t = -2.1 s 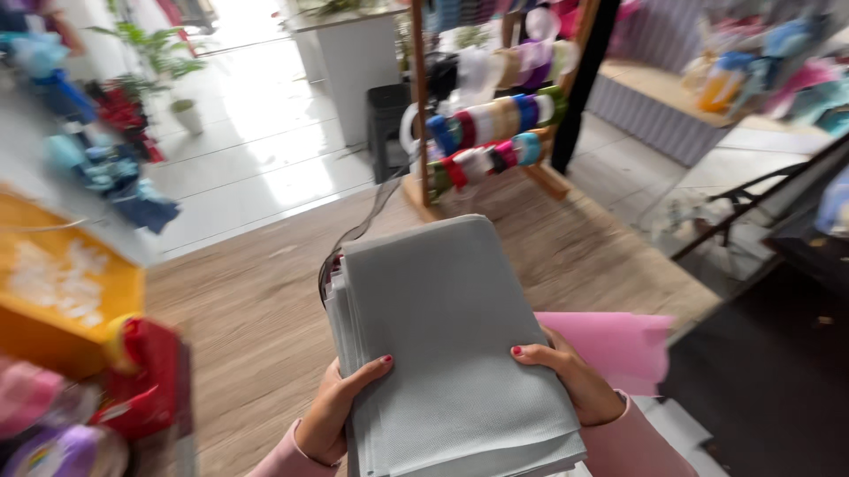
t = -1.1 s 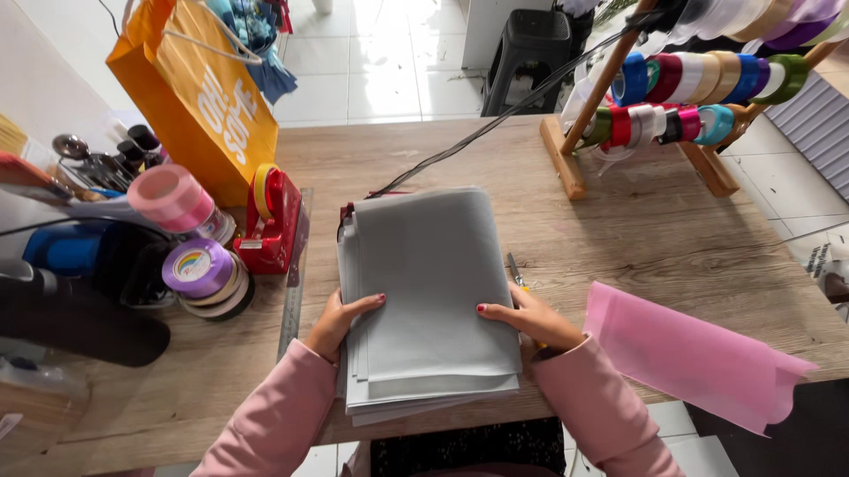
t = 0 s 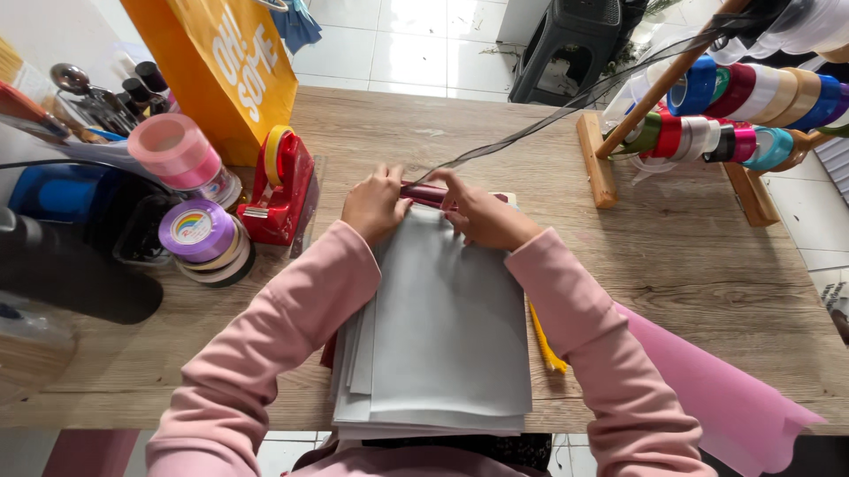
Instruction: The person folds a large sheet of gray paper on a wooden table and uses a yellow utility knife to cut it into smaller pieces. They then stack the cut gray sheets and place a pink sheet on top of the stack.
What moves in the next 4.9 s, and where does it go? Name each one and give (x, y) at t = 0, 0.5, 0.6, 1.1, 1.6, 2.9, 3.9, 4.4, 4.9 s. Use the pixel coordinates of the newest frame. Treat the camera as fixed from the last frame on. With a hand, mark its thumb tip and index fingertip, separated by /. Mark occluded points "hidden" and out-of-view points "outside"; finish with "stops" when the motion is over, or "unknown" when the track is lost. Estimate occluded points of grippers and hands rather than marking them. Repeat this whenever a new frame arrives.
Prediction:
stack of gray and maroon paper sheets: (435, 318) (434, 312) (433, 311) (439, 307) (441, 303) (440, 304) (425, 287) (438, 286) (442, 267)
sheer black ribbon: (531, 129) (533, 119) (536, 126) (588, 151) (632, 252) (478, 108) hidden hidden hidden
yellow utility knife: (543, 337) (543, 337) (543, 337) (543, 337) (543, 337) hidden (556, 296) (558, 305) (558, 305)
left hand: (411, 205)/(401, 180) (448, 229)/(435, 210) (450, 232)/(444, 196) (455, 230)/(444, 205) (466, 223)/(467, 181) (405, 261)/(386, 243) (388, 251)/(352, 217) (412, 367)/(466, 346) (456, 378)/(468, 302)
right hand: (453, 218)/(431, 180) (468, 170)/(457, 181) (485, 163)/(471, 176) (631, 171)/(627, 170) (679, 239)/(699, 226) (497, 320)/(540, 276) (543, 328)/(539, 303) (497, 356)/(520, 308) (475, 342)/(503, 289)

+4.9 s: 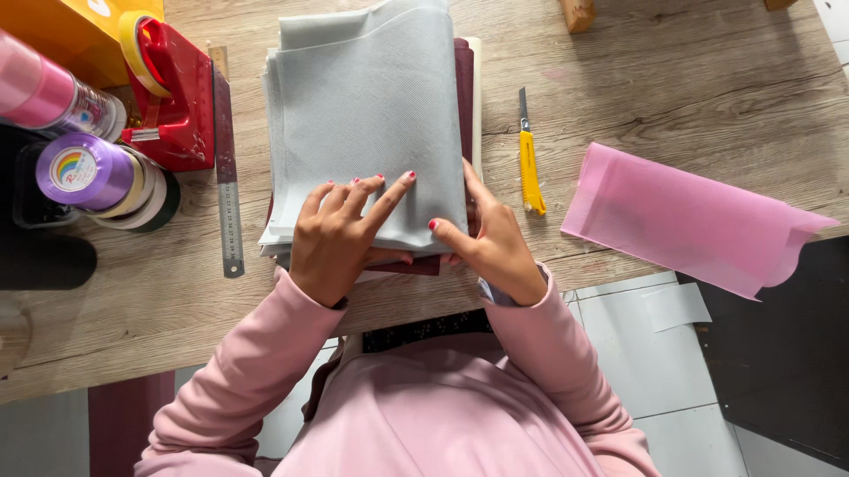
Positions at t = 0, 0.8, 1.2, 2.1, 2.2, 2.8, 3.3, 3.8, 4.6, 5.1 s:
stack of gray and maroon paper sheets: (370, 140) (365, 142) (362, 149) (359, 146) (361, 145) (357, 148) (352, 155) (350, 181) (345, 178) (348, 171)
folded bunch of gray paper sheets: hidden hidden hidden hidden hidden hidden hidden (350, 164) (345, 180) (505, 101)
left hand: (419, 262)/(410, 176) (415, 235)/(379, 150) (353, 212)/(310, 158) (417, 263)/(374, 194) (411, 253)/(378, 193) (440, 321)/(424, 289) (308, 231)/(248, 192) (300, 250)/(225, 187) (343, 212)/(347, 200) (317, 224)/(225, 174)
right hand: (426, 219)/(454, 151) (387, 236)/(421, 147) (421, 246)/(444, 192) (380, 232)/(403, 177) (388, 235)/(411, 180) (416, 200)/(450, 124) (413, 272)/(396, 218) (451, 227)/(459, 235) (422, 244)/(437, 237) (513, 217)/(522, 203)

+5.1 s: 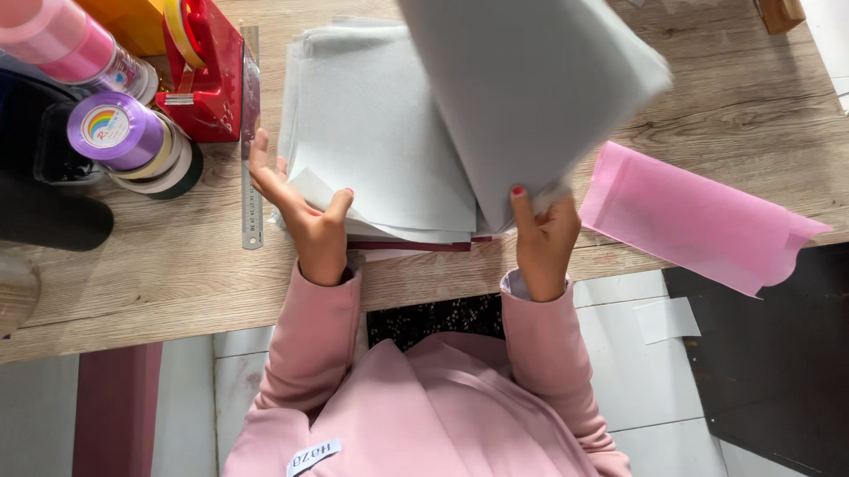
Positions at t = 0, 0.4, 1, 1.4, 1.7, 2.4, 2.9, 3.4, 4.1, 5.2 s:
stack of gray and maroon paper sheets: (378, 139) (386, 132) (365, 139) (347, 143) (337, 137) (359, 126) (347, 132) (363, 129) (353, 133) (342, 135)
folded bunch of gray paper sheets: (531, 86) (594, 117) (445, 87) (441, 97) (434, 99) (549, 126) (508, 142) (545, 167) (597, 113) (533, 101)
left hand: (343, 190)/(261, 130) (339, 195)/(266, 144) (403, 235)/(392, 143) (371, 196)/(348, 162) (382, 200)/(344, 153) (383, 213)/(353, 191) (378, 213)/(350, 193) (378, 213)/(361, 188) (364, 214)/(351, 196) (361, 206)/(335, 177)
right hand: (528, 201)/(536, 190) (542, 214)/(588, 199) (443, 202)/(449, 171) (472, 177)/(464, 217) (451, 188)/(445, 228) (438, 232)/(489, 175) (439, 197)/(492, 186) (671, 221)/(774, 266) (569, 187)/(660, 218) (377, 217)/(387, 148)

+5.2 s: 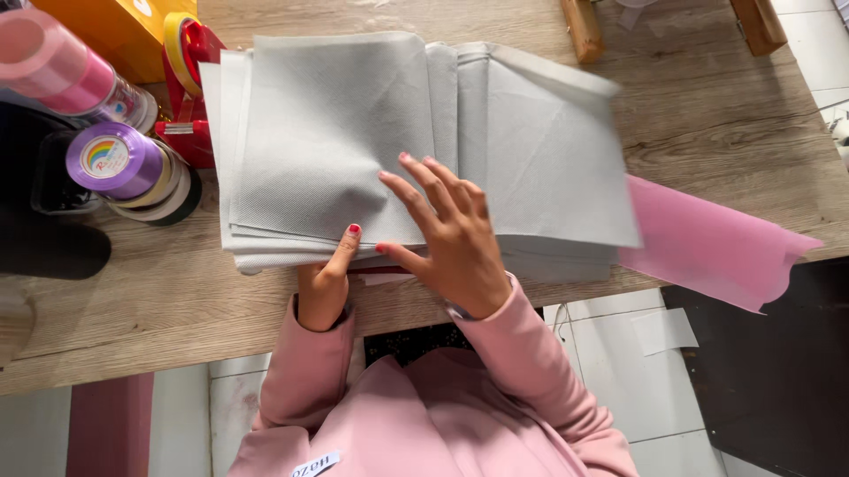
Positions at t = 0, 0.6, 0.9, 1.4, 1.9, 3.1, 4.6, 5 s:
stack of gray and maroon paper sheets: (338, 159) (337, 163) (345, 162) (384, 178) (365, 148) (344, 154) (355, 171) (370, 148)
folded bunch of gray paper sheets: (531, 159) (531, 159) (531, 159) (531, 159) (531, 159) (531, 159) (646, 131) (667, 174)
left hand: (357, 228)/(331, 200) (345, 250)/(351, 243) (337, 260)/(343, 247) (313, 204)/(281, 161) (285, 182)/(273, 97) (370, 149)/(330, 113) (379, 128)/(386, 118) (467, 169)/(466, 90)
right hand: (374, 242)/(383, 175) (409, 196)/(429, 150) (433, 196)/(447, 129) (472, 203)/(484, 140) (422, 189)/(451, 124) (466, 256)/(458, 236) (647, 212)/(654, 208) (678, 232)/(682, 226)

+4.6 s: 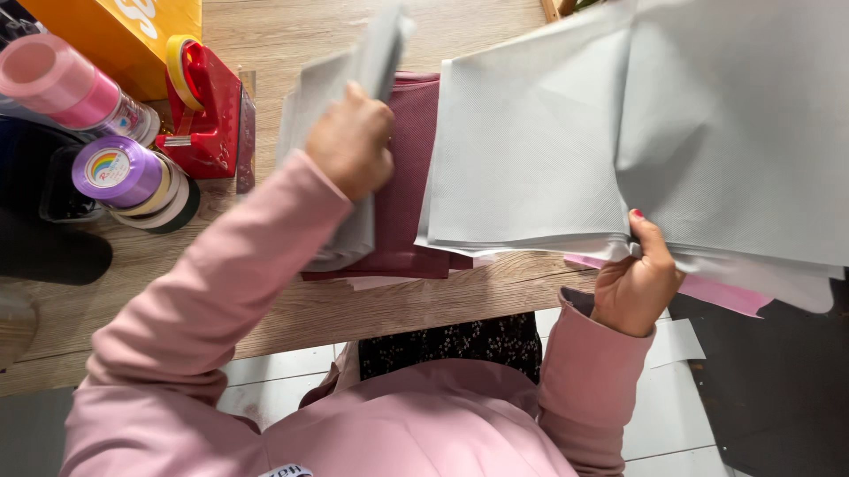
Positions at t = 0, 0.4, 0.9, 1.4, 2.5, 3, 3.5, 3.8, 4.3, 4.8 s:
stack of gray and maroon paper sheets: (352, 186) (364, 164) (354, 163) stops
folded bunch of gray paper sheets: (624, 146) (651, 186) (633, 178) (629, 188) (629, 183) (556, 173) (546, 185) (530, 207) (582, 191) (611, 188)
left hand: (375, 145)/(382, 135) (459, 183)/(457, 108) (535, 172)/(530, 185) (486, 186)/(503, 169) (521, 304)/(571, 264) (524, 330)/(539, 291) (465, 327)/(477, 234) (470, 327)/(471, 240) (503, 251)/(482, 155) (471, 211)/(478, 156)
right hand: (636, 223)/(643, 220) (670, 243)/(675, 237) (689, 263)/(681, 251) (644, 294)/(653, 307) (712, 244)/(749, 225) (534, 300)/(505, 257) (517, 330)/(498, 298) (565, 250)/(584, 227) (603, 257)/(627, 239) (630, 265)/(672, 225)

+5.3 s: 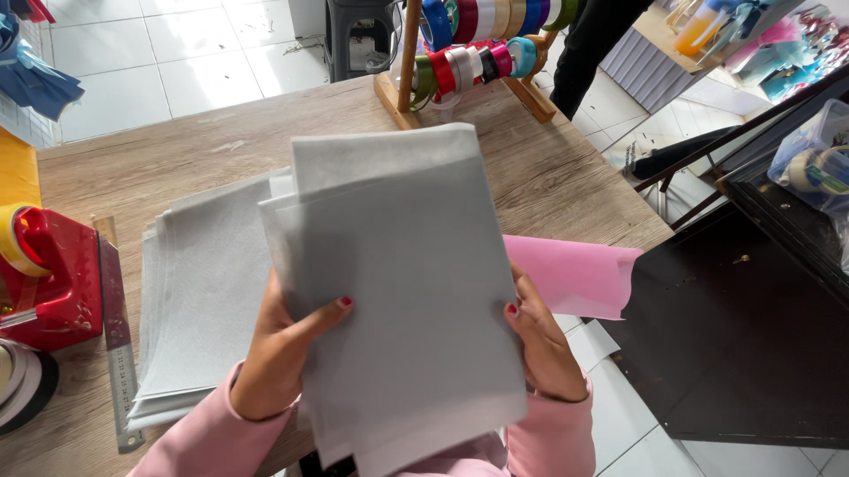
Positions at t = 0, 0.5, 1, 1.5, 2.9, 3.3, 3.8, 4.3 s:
stack of gray and maroon paper sheets: (219, 298) (219, 298) (219, 298) (219, 298) (219, 298) (219, 298) (219, 298) (246, 294)
folded bunch of gray paper sheets: (395, 294) (300, 300) (258, 300) (255, 295) (258, 286) (245, 297) (241, 295) (231, 295)
left hand: (346, 302)/(324, 245) (233, 313)/(190, 251) (207, 290)/(181, 251) (188, 280)/(164, 246) (289, 318)/(281, 258) (280, 323)/(292, 271) (274, 329)/(290, 272) (301, 351)/(296, 283)
right hand: (507, 303)/(487, 252) (410, 326)/(428, 239) (338, 310)/(328, 253) (315, 304)/(312, 242) (315, 294)/(317, 228) (311, 305)/(309, 246) (340, 328)/(342, 263) (310, 360)/(325, 258)

